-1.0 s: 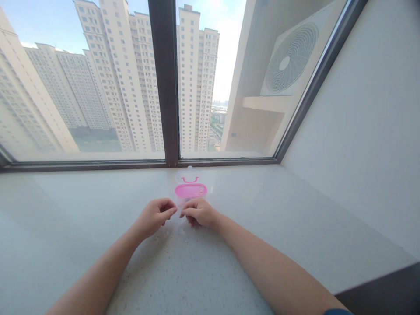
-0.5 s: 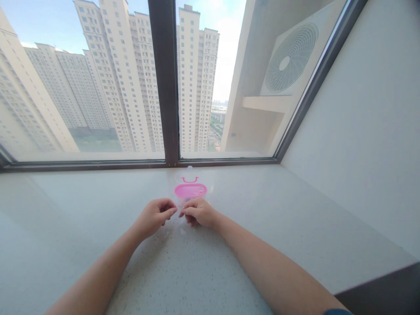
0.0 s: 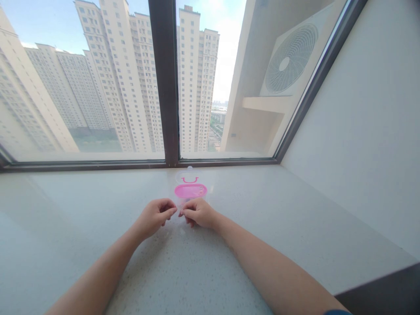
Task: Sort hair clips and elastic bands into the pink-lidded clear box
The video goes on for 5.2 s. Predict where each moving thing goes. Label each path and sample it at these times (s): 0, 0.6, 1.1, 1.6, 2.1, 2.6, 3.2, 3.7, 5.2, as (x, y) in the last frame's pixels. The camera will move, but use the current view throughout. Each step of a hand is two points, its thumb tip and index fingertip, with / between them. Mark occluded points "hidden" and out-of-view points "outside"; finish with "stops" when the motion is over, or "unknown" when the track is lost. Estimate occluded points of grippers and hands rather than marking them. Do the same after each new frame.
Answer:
small pale elastic band: (179, 210) (179, 210) (179, 204) stops
left hand: (178, 209)/(175, 214) (178, 209)/(175, 215) (176, 205)/(173, 212) (174, 204)/(171, 210) (172, 203)/(169, 210) (173, 201)/(170, 208) (173, 203)/(169, 209) stops
right hand: (183, 214)/(180, 218) (183, 212)/(181, 216) (187, 203)/(185, 209) (191, 197)/(189, 204) (190, 199)/(190, 207) (189, 200)/(190, 207) (189, 201)/(191, 208) (190, 201)/(194, 210) (193, 200)/(196, 208)

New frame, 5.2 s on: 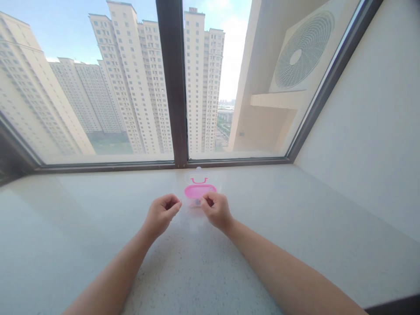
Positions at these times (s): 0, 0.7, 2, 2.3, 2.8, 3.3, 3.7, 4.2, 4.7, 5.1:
right hand: (202, 200)/(206, 208) (202, 199)/(204, 207) (201, 199)/(203, 207) (201, 199)/(201, 206) (201, 200)/(198, 203) (200, 199)/(195, 200) (199, 199)/(197, 204) (196, 202)/(196, 208) stops

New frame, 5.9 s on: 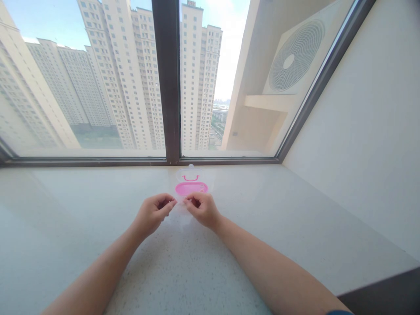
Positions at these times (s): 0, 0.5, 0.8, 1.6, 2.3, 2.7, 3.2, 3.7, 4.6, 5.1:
left hand: (177, 202)/(175, 208) (176, 202)/(175, 207) (176, 202)/(175, 208) (175, 202)/(175, 208) (175, 202)/(175, 208) (174, 202)/(175, 208) (174, 202)/(173, 209) (175, 203)/(174, 210) (179, 210)/(175, 219) (180, 210)/(173, 220)
right hand: (186, 203)/(186, 205) (186, 201)/(186, 204) (188, 199)/(186, 203) (190, 199)/(187, 204) (190, 199)/(187, 205) (190, 201)/(186, 205) (190, 200)/(186, 205) (188, 200)/(186, 205) (182, 213)/(182, 218) (181, 212)/(180, 214)

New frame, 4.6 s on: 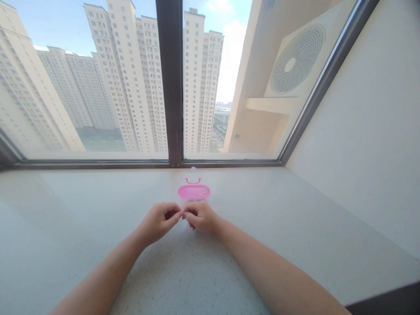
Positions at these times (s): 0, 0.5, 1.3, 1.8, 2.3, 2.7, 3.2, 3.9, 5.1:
left hand: (182, 213)/(178, 222) (183, 213)/(175, 223) (182, 211)/(177, 220) (183, 212)/(175, 223) (183, 213)/(176, 223) (184, 211)/(180, 216) stops
right hand: (185, 216)/(184, 221) (184, 215)/(182, 217) (185, 209)/(183, 211) (184, 211)/(180, 213) (185, 212)/(181, 212) (185, 212)/(184, 212) (184, 211)/(184, 212) (185, 211)/(182, 209) (185, 211)/(186, 213)

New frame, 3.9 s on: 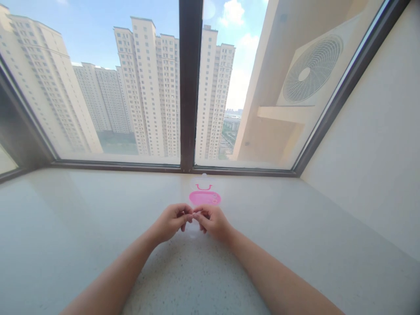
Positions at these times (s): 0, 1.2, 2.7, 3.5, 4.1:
small pale elastic band: (193, 215) (194, 215) (179, 204) hidden hidden
left hand: (194, 216)/(193, 220) (195, 214)/(191, 218) (180, 204)/(180, 204) (164, 204)/(170, 202) (171, 211)/(175, 207)
right hand: (194, 216)/(191, 214) (195, 216)/(195, 218) (211, 197)/(210, 198) stops

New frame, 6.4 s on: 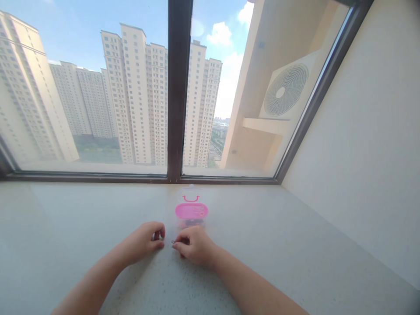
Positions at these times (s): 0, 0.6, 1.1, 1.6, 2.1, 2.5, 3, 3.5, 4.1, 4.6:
small black elastic band: (173, 242) (178, 230) (173, 238) (174, 235) (175, 237) (175, 235) (177, 231) (177, 235) (177, 231) (177, 228)
left hand: (161, 242)/(163, 241) (162, 236)/(168, 237) (168, 230)/(168, 232) (176, 230)/(176, 233) (176, 236)/(177, 243) (176, 233)/(172, 240) (178, 230)/(176, 235) (181, 231)/(177, 237) (180, 229)/(177, 235) (179, 225)/(175, 230)
right hand: (175, 247)/(174, 252) (179, 233)/(179, 240) (175, 242)/(172, 246) (175, 241)/(173, 243) (175, 241)/(174, 244) (177, 239)/(176, 242) (179, 232)/(179, 236) (176, 242)/(174, 245) (176, 237)/(175, 241) (179, 230)/(178, 234)

